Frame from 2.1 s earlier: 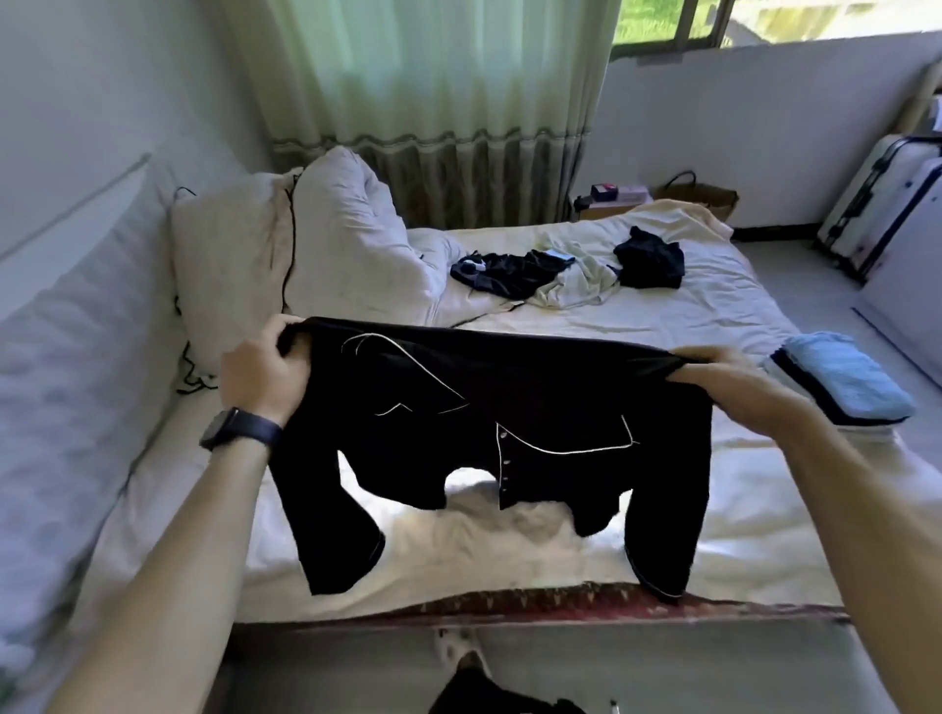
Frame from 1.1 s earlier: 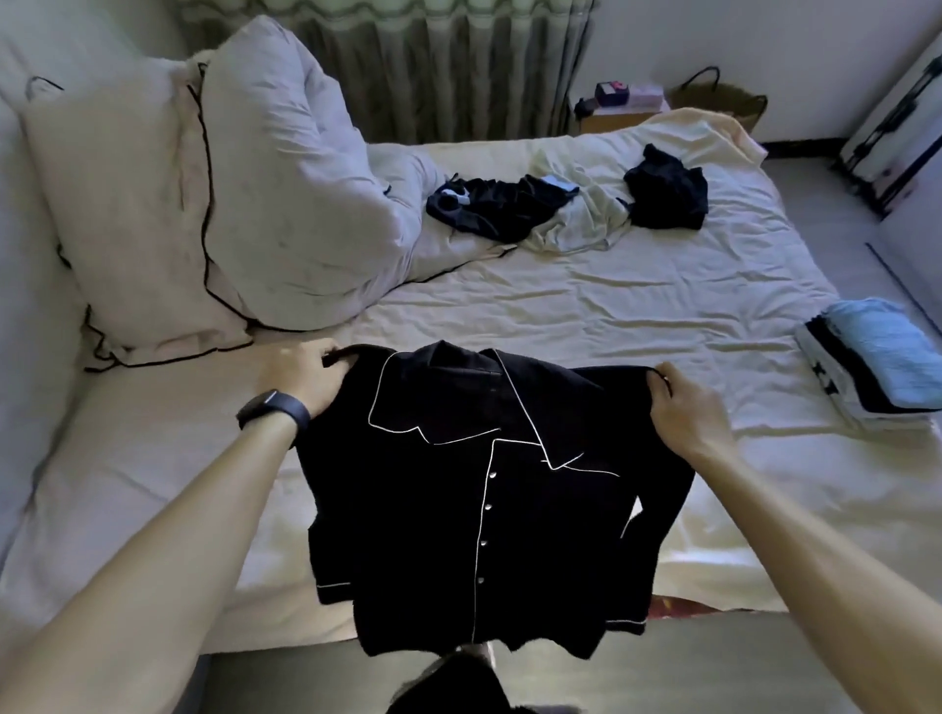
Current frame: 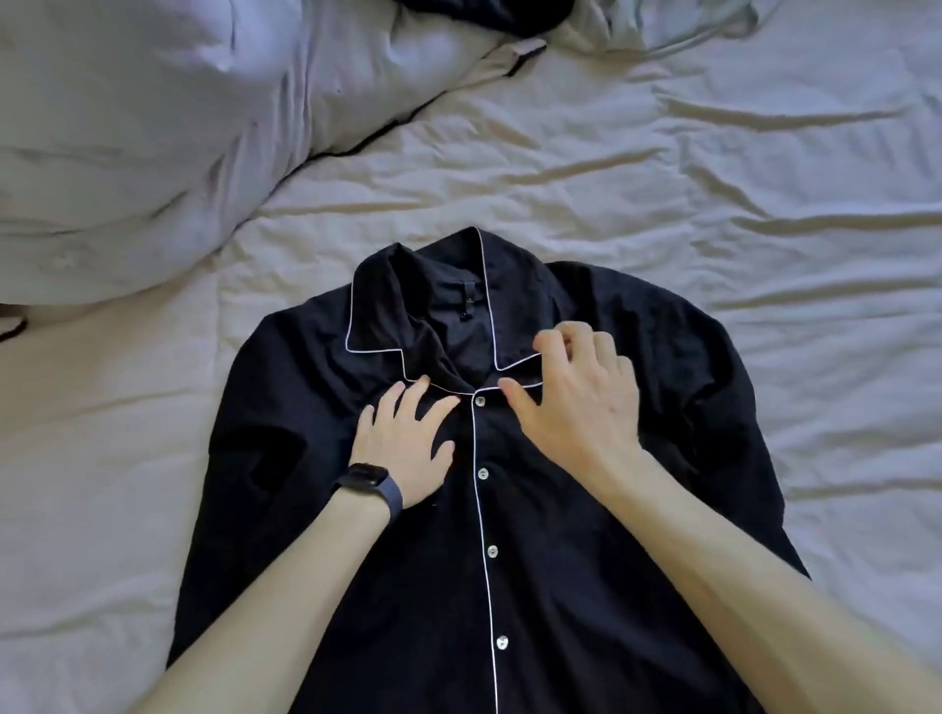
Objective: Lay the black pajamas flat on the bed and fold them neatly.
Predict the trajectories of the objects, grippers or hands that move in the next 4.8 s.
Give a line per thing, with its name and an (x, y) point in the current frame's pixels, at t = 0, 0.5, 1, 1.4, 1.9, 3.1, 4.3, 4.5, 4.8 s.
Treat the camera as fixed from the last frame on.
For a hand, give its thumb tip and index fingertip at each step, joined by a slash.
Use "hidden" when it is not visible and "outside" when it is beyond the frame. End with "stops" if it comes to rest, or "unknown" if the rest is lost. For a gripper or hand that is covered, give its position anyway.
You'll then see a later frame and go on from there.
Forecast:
black pajama shirt with white piping: (487, 515) (490, 502) (497, 486) (493, 494) (488, 490) (491, 488) (578, 477) (622, 461) (705, 443)
left hand: (451, 439)/(451, 392) (479, 266)/(501, 215) (510, 223)/(511, 228) (443, 249)/(419, 231) (362, 249)/(358, 277) (403, 281)/(397, 230) (778, 365)/(778, 298) (863, 377)/(859, 339) (931, 328)/(907, 357)
right hand: (512, 384)/(546, 350) (585, 288)/(573, 312) (590, 301)/(590, 296) (584, 299)/(593, 303) (582, 241)/(582, 267) (622, 281)/(640, 275) (931, 380)/(917, 370) (931, 349)/(929, 323) outside/(900, 336)

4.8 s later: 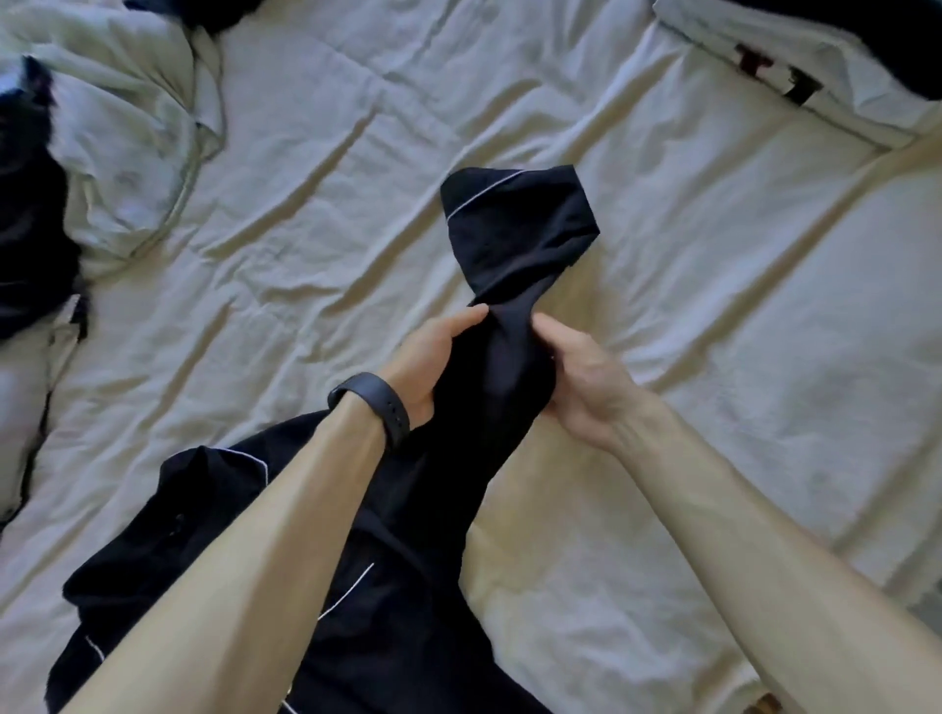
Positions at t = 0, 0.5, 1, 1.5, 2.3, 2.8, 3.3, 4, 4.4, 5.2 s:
black pajama shirt with white piping: (331, 633) (376, 582) (418, 552) (334, 666) outside (341, 707) outside outside outside outside
left hand: (490, 316)/(510, 339) (464, 297)/(462, 291) (565, 195)/(557, 184) (310, 426)/(305, 423) (383, 674)/(344, 622) outside outside outside outside outside
right hand: (515, 314)/(479, 337) (667, 164)/(731, 91) (715, 195)/(750, 194) (468, 461)/(485, 481) (481, 513)/(502, 523) outside outside outside outside outside

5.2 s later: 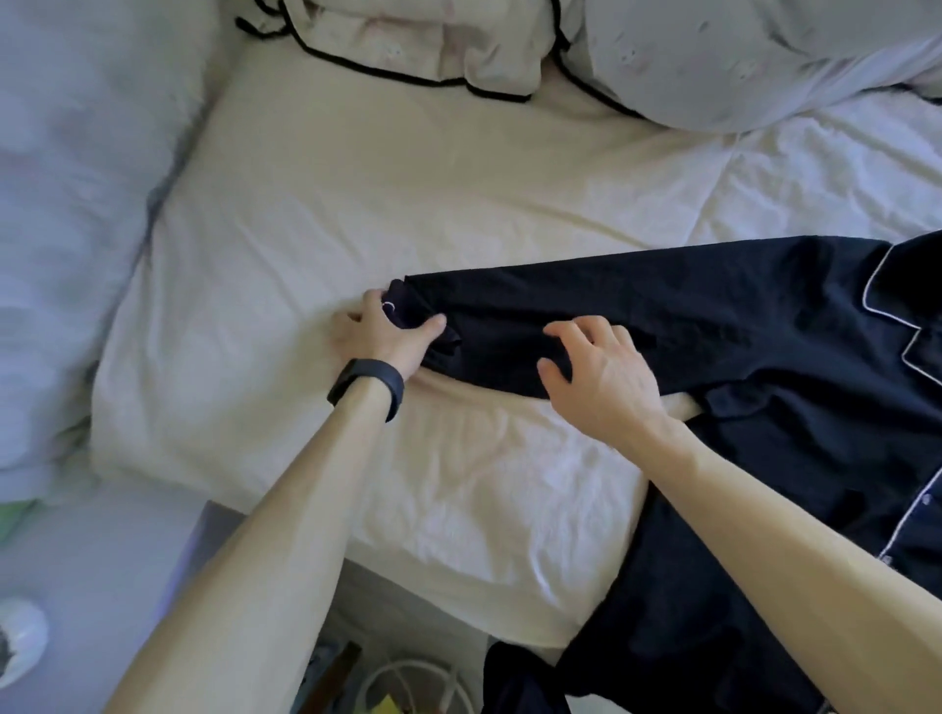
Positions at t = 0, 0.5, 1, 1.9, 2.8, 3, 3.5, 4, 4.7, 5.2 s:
black pajama shirt with white piping: (861, 515) (829, 506) (887, 532) (913, 530) (906, 555) (906, 555) (854, 551) (887, 625) (852, 594) (852, 594)
left hand: (435, 313)/(395, 297) (372, 402)/(329, 344) (448, 380)/(403, 328) (378, 236)/(358, 183) (650, 314)/(665, 261) (652, 551)/(622, 500) (613, 658)/(590, 660) outside outside/(643, 682) (830, 496)/(829, 435)
right hand: (547, 358)/(553, 328) (536, 384)/(550, 333) (575, 341)/(588, 314) (646, 323)/(674, 290) (732, 546)/(782, 523) (785, 661)/(837, 642) outside outside outside outside

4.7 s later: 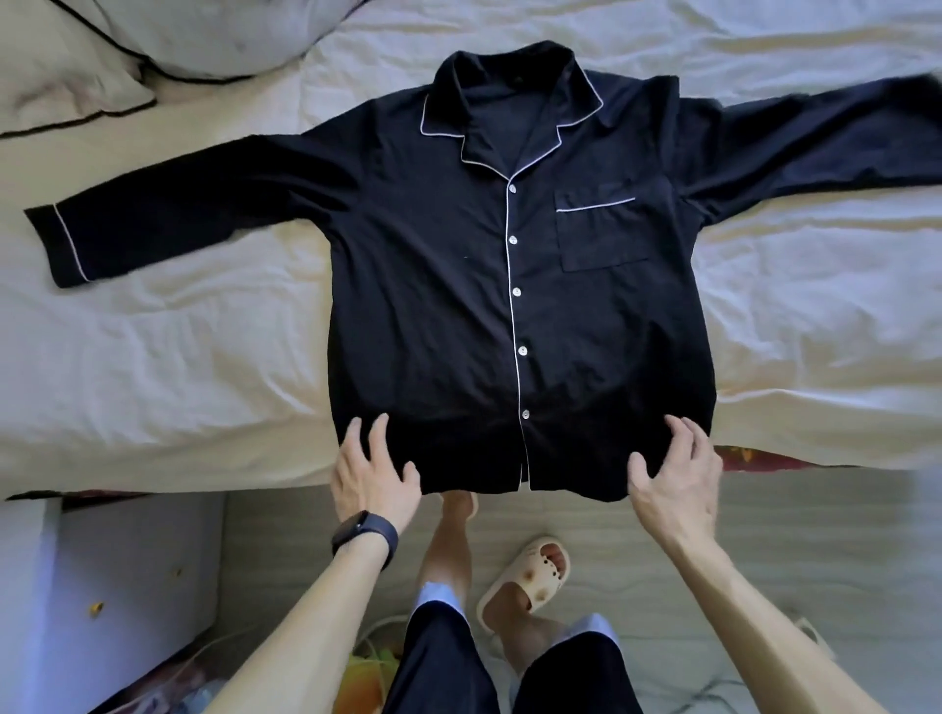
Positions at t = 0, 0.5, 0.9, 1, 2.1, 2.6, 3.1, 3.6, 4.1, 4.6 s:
black pajama shirt with white piping: (515, 294) (515, 294) (515, 266) (516, 269) (514, 276) (506, 285) (485, 287) (485, 287) (736, 106) (825, 151)
left hand: (408, 467)/(379, 419) (453, 234)/(438, 200) (435, 100)/(427, 84) (442, 93)/(437, 89) (521, 422)/(487, 387) (523, 411)/(523, 370) (667, 322)/(667, 287) (836, 147)/(833, 118) outside outside
right hand: (638, 459)/(671, 425) (552, 238)/(564, 206) (561, 75)/(572, 39) (560, 80)/(571, 58) (665, 394)/(681, 346) (677, 451)/(690, 456) (780, 305)/(786, 284) outside outside outside

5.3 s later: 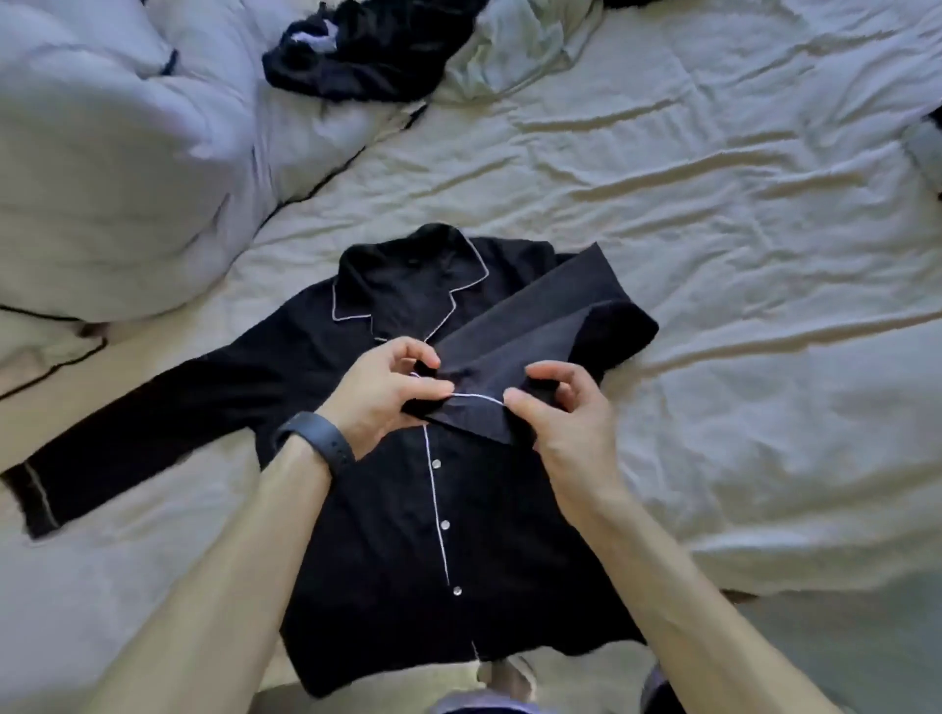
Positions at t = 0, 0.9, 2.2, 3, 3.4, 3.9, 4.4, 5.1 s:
black pajama shirt with white piping: (439, 459) (431, 472) (437, 435) (428, 443) (428, 443) (428, 443) (428, 443) (302, 451)
left hand: (450, 392)/(434, 373) (434, 412)/(429, 378) (521, 267)/(520, 253) (509, 432)/(498, 384) (469, 478)/(447, 430) (440, 499)/(424, 453) (168, 538)/(149, 529) (5, 459)/outside
right hand: (500, 395)/(520, 373) (537, 420)/(561, 424) (566, 374)/(567, 375) (512, 301)/(535, 267) (488, 383)/(501, 337) (475, 402)/(480, 358) (242, 497)/(237, 464) (78, 434)/(130, 431)

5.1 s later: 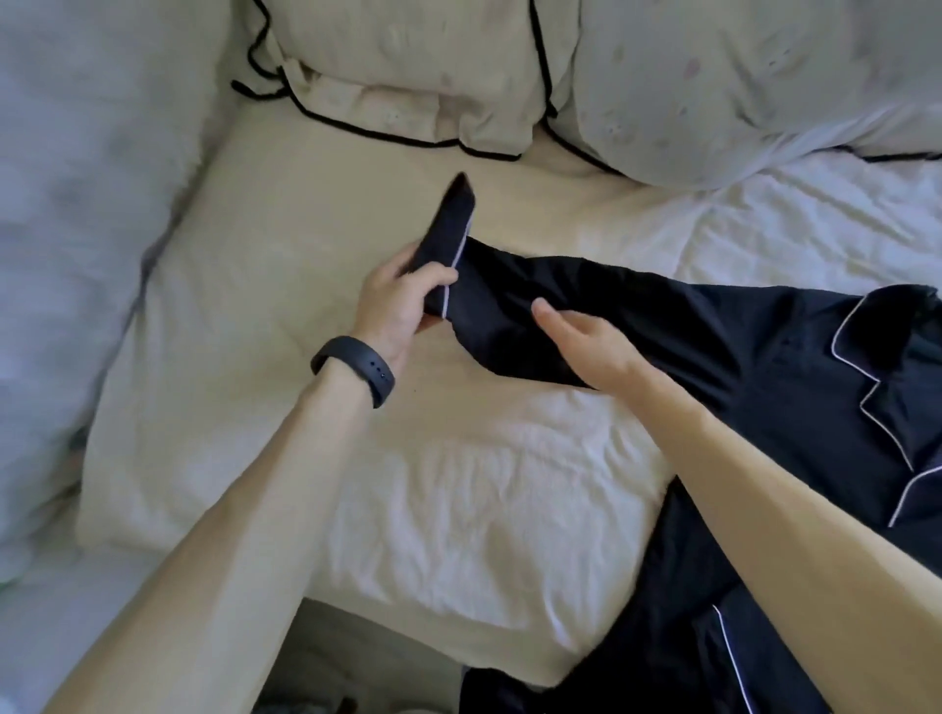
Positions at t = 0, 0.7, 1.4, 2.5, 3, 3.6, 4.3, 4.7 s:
black pajama shirt with white piping: (846, 552) (772, 555) (842, 588) (868, 570) (893, 569) (872, 583) (872, 583) (858, 581)
left hand: (453, 273)/(457, 250) (789, 581)/(794, 501) (753, 528)/(774, 459) (710, 461)/(716, 434) (740, 418)/(711, 398) (822, 526)/(837, 466) (804, 699)/(831, 649) (614, 707)/(562, 663)
right hand: (536, 298)/(538, 312) outside outside (799, 309)/(801, 328) (867, 411)/(875, 391) (883, 617)/(924, 580) (894, 708)/(917, 657) outside

